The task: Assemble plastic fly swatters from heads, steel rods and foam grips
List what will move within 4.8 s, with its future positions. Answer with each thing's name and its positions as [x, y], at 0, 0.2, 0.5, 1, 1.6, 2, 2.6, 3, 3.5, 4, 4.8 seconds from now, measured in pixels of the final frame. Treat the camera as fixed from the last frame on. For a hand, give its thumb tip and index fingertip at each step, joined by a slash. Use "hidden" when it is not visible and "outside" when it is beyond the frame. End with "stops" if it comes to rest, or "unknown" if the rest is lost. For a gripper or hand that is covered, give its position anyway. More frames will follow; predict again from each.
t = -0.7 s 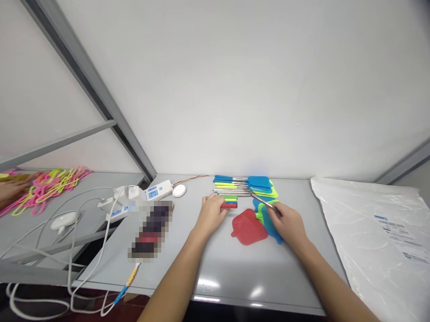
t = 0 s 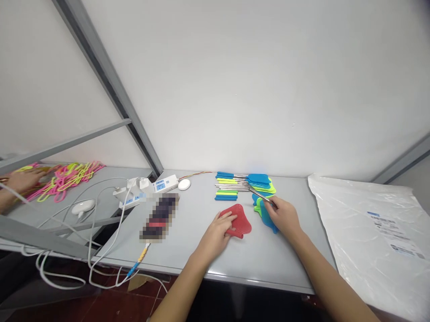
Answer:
red foam grip: [227, 230] [228, 226] [219, 244] [224, 245] [226, 241] [231, 246] [238, 251] [240, 257] [242, 249] stops
telescopic steel rod: [262, 197] [258, 207] [259, 236] [257, 246] [255, 244] [255, 248] [258, 251] [258, 253] [262, 251] stops
left hand: [230, 231]/[236, 235] [227, 228]/[235, 222] [229, 245]/[220, 250] [228, 249]/[230, 243] [229, 247]/[232, 240] [234, 251]/[238, 240] [217, 221]/[221, 224] [229, 225]/[242, 235] [226, 233]/[226, 239] [227, 242]/[231, 242] [228, 242]/[231, 241]
right hand: [267, 202]/[267, 206] [262, 213]/[263, 216] [264, 242]/[266, 245] [267, 251]/[270, 253] [266, 250]/[268, 252] [263, 253]/[264, 251] [263, 256]/[262, 252] [261, 259]/[260, 255] [266, 256]/[263, 251] stops

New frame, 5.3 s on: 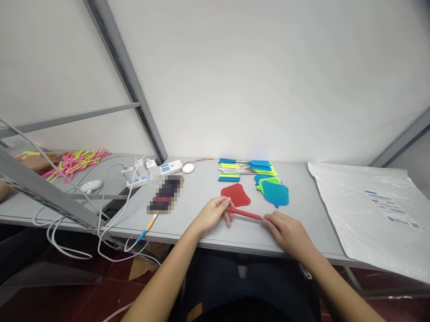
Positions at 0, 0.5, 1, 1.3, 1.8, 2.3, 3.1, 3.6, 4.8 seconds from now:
red foam grip: [245, 214] [243, 217] [234, 206] [233, 208] [236, 209] [238, 205] [238, 210] [238, 216] [234, 205]
telescopic steel rod: [263, 218] [261, 222] [257, 210] [253, 209] [254, 211] [257, 209] [257, 211] [255, 217] [254, 208]
left hand: [230, 198]/[235, 209] [241, 207]/[232, 220] [234, 196]/[227, 208] [232, 196]/[225, 208] [235, 196]/[228, 209] [220, 196]/[226, 203] [225, 203]/[222, 216] [245, 210]/[238, 221] [239, 207]/[240, 206]
right hand: [267, 222]/[264, 221] [265, 226]/[265, 223] [268, 210]/[267, 217] [262, 211]/[259, 216] [260, 211]/[256, 218] [264, 209]/[261, 217] [264, 211]/[260, 218] [261, 216]/[257, 220] [265, 209]/[260, 207]

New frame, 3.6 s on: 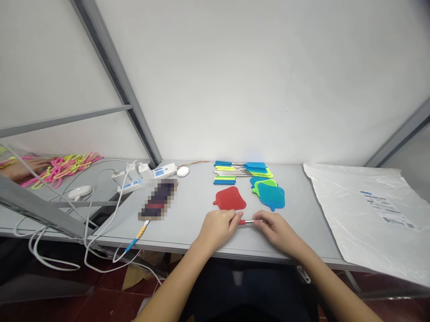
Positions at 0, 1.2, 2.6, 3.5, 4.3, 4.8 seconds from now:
red foam grip: [233, 221] [229, 209] [226, 201] stops
telescopic steel rod: [251, 222] [250, 212] [248, 202] stops
blue swatter head: [271, 197] [271, 197] [274, 197] [277, 194] [275, 194] [272, 188]
left hand: [240, 214]/[234, 226] [234, 212]/[235, 210] [215, 217]/[203, 200] unknown
right hand: [256, 221]/[252, 225] [261, 213]/[256, 211] [246, 221]/[252, 198] [268, 214]/[277, 197] [270, 212]/[279, 194] [270, 210]/[272, 197]

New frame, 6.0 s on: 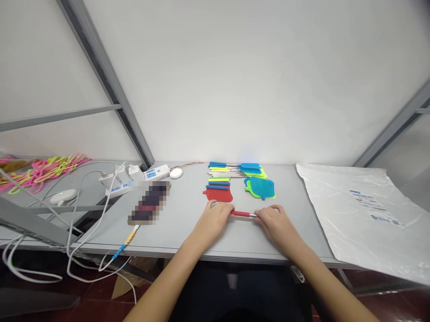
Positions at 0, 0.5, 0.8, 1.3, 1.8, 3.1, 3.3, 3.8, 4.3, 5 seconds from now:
red foam grip: [236, 213] [227, 217] [203, 207] [205, 205] [209, 211] [202, 204] [204, 206] [200, 205] [203, 206] hidden
telescopic steel rod: [253, 216] [242, 219] [222, 203] [224, 206] [231, 218] [220, 205] [225, 209] [219, 206] [223, 209] [224, 207]
red swatter head: [219, 195] [219, 195] [219, 195] [219, 195] [225, 205] [247, 211] stops
left hand: [231, 214]/[235, 213] [228, 218]/[229, 220] [213, 207]/[210, 208] [214, 205]/[219, 204] [222, 213]/[224, 213] [214, 202]/[204, 210] [219, 205]/[208, 212] [212, 199]/[202, 211] [216, 201]/[206, 214] [217, 201]/[208, 213]
right hand: [258, 217]/[255, 217] [245, 219]/[244, 222] [227, 206]/[225, 197] [220, 188]/[221, 183] [225, 186]/[224, 184] [241, 222]/[239, 208] [241, 220]/[239, 208] [250, 219]/[237, 205] stops

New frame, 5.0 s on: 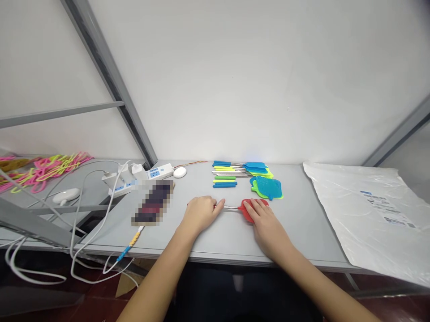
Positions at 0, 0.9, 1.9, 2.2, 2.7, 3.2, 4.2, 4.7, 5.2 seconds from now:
red foam grip: hidden [197, 205] [198, 204] [193, 200] [224, 242] [223, 238] [230, 222] [236, 210] [238, 214]
telescopic steel rod: [230, 207] [231, 209] [231, 210] [225, 195] [243, 206] [235, 198] [224, 190] [215, 197] [215, 201]
red swatter head: [255, 210] [255, 212] [255, 214] [257, 188] [261, 176] [244, 173] [218, 160] [184, 176] [180, 180]
left hand: [224, 201]/[214, 214] [224, 198]/[216, 211] [227, 198]/[219, 210] [223, 196]/[215, 201] [245, 206]/[242, 220] [235, 199]/[234, 215] [224, 192]/[232, 202] [197, 182]/[208, 177] [192, 185]/[202, 180]
right hand: [259, 219]/[245, 203] [258, 219]/[244, 206] [255, 219]/[243, 208] [258, 211]/[276, 187] [255, 178]/[259, 190] [238, 177]/[245, 186] [237, 186]/[231, 191] [238, 212]/[232, 213] [242, 219]/[239, 217]

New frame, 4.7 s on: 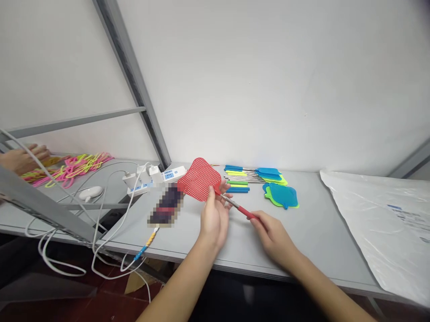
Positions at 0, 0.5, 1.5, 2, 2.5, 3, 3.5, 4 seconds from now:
red foam grip: [253, 217] [255, 221] [277, 228] [281, 225] [291, 234] [294, 232] [294, 230] [299, 229]
telescopic steel rod: [230, 202] [231, 206] [242, 208] [235, 204] [244, 211] [249, 212] [238, 206] [235, 204]
red swatter head: [200, 180] [196, 184] [197, 180] [177, 174] [195, 185] [202, 187] [182, 179] [176, 177]
left hand: [213, 187]/[224, 182] [209, 190]/[219, 185] [224, 193]/[234, 195] [205, 185]/[215, 186] [242, 207]/[256, 210] [261, 213]/[269, 216] [230, 196]/[239, 199] [223, 195]/[234, 196]
right hand: [253, 219]/[247, 219] [258, 227]/[254, 224] [280, 231]/[276, 239] [285, 228]/[282, 237] [280, 230]/[276, 224] [280, 229]/[275, 225] [280, 228]/[277, 229] [283, 227]/[281, 227]

